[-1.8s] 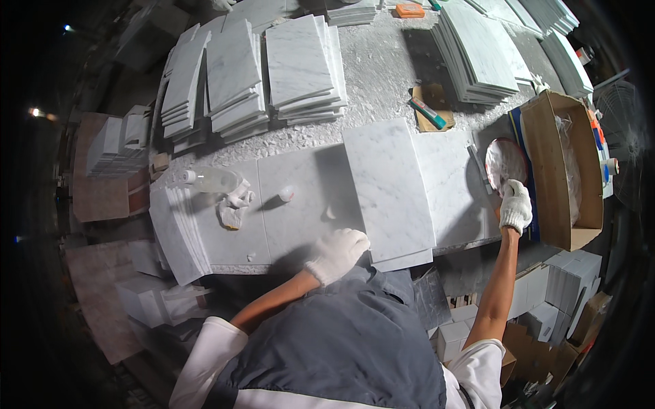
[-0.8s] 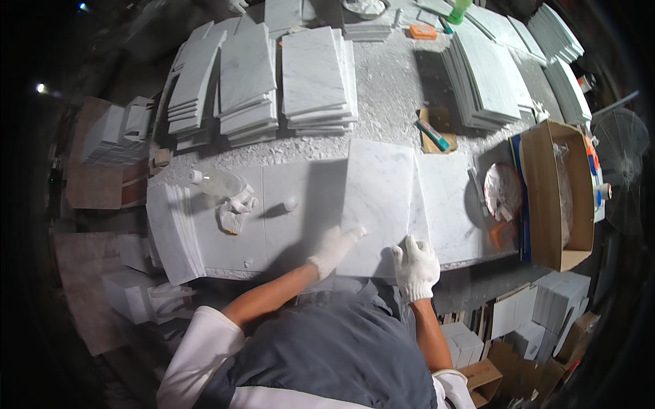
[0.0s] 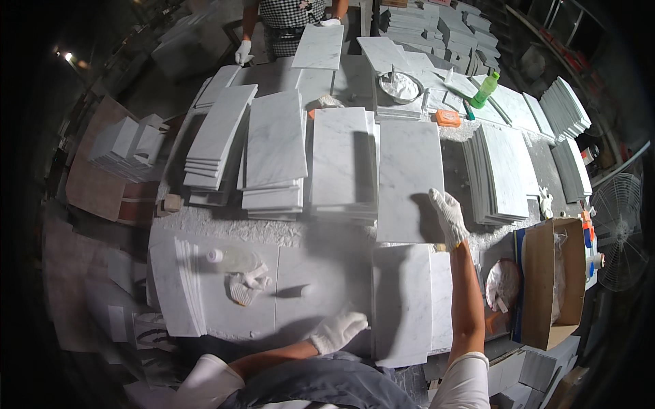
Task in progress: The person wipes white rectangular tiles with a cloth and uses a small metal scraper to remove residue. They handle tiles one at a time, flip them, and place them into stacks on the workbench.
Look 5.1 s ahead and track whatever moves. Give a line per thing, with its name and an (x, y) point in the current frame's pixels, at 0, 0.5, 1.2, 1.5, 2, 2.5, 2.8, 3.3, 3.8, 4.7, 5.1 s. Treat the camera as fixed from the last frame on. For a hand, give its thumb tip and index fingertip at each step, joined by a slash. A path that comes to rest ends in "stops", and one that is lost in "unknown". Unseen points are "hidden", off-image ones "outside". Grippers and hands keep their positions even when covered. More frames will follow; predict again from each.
white rectangular marble tile: (410, 180) (398, 158) (397, 156) (409, 157) (342, 140) (225, 135) (217, 129) stops
left hand: (364, 322)/(363, 319) (362, 333)/(357, 327) (362, 333)/(358, 326) (365, 332)/(365, 324) (327, 342)/(328, 335) (282, 349)/(277, 349) (285, 347)/(285, 340) (288, 338)/(289, 337) (296, 348)/(296, 343) (315, 361)/(316, 354) (220, 272)/(216, 261)
right hand: (428, 191)/(420, 195) (416, 164)/(409, 170) (416, 163)/(410, 169) (434, 166)/(422, 174) (383, 135)/(359, 149) (231, 136)/(229, 135) (223, 125)/(222, 129) (245, 116)/(256, 120) (398, 281)/(409, 259) (378, 317)/(383, 298) (320, 261)/(318, 242)

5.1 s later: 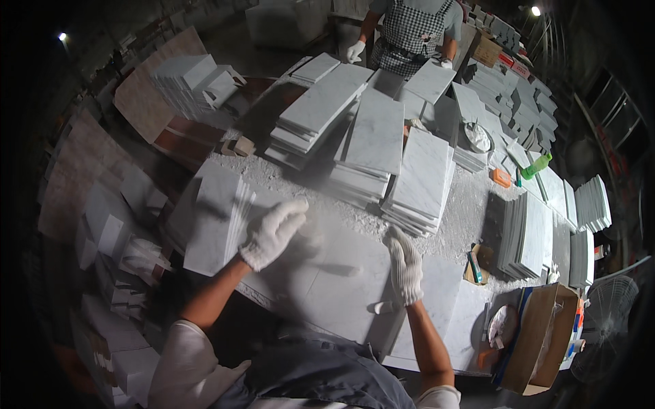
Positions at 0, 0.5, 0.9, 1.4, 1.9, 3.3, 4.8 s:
white rectangular marble tile: (320, 101) (320, 101) (327, 104) (338, 98) (327, 100) stops
left hand: (301, 220)/(301, 209) (288, 129)/(282, 117) (292, 117)/(286, 115) (307, 103)/(303, 108) (350, 146)/(344, 148) (365, 353)/(368, 341) outside
right hand: (393, 244)/(392, 229) (325, 143)/(322, 142) (319, 127)/(318, 133) (327, 114)/(326, 114) (392, 152)/(387, 158) (427, 276)/(441, 260) (247, 408)/(237, 407)

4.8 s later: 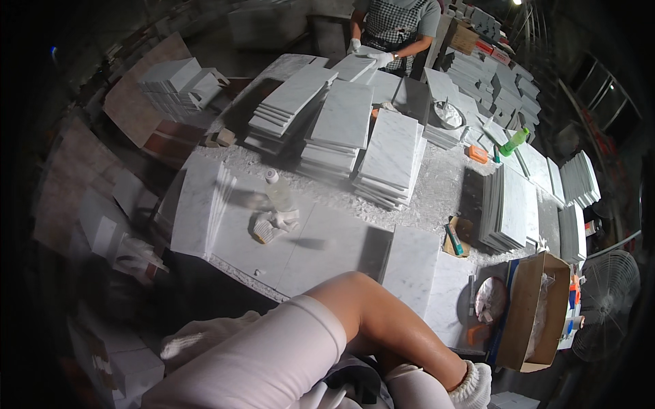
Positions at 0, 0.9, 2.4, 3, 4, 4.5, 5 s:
left hand: outside (477, 360)/(486, 355) (365, 329)/(376, 303) (350, 323)/(357, 299) (324, 115)/(313, 105) (367, 271)/(377, 255) (361, 327)/(370, 310)
right hand: (220, 376)/(212, 376) (241, 348)/(236, 349) (399, 241)/(410, 226) (377, 328)/(382, 315) (412, 296)/(416, 287) (409, 295)/(417, 282) (387, 249)/(397, 231)

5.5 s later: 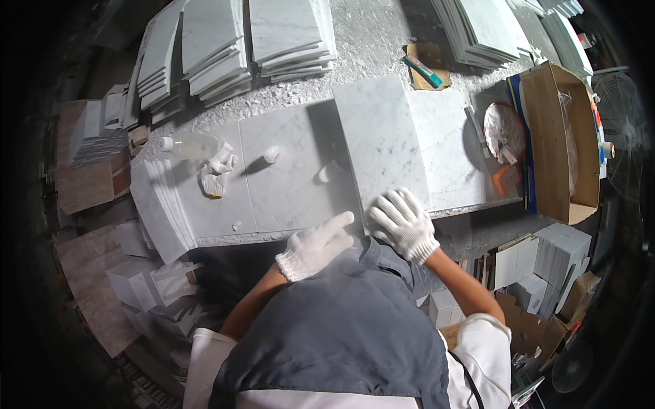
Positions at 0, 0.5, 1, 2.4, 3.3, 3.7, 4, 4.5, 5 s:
left hand: (346, 242)/(346, 216) (363, 238)/(367, 230) (348, 238)/(351, 232) (338, 261)/(336, 253) (323, 262)/(323, 251) (320, 259)/(318, 248) (323, 264)/(326, 252) (308, 256)/(309, 250) (293, 256)/(291, 257)
right hand: (381, 230)/(376, 210) (430, 223)/(439, 208) (372, 208)/(366, 182) (382, 167)/(378, 147) (387, 165)/(380, 146) (390, 162)/(383, 143) (392, 156)/(384, 139) (379, 201)/(378, 183) (425, 252)/(423, 240)

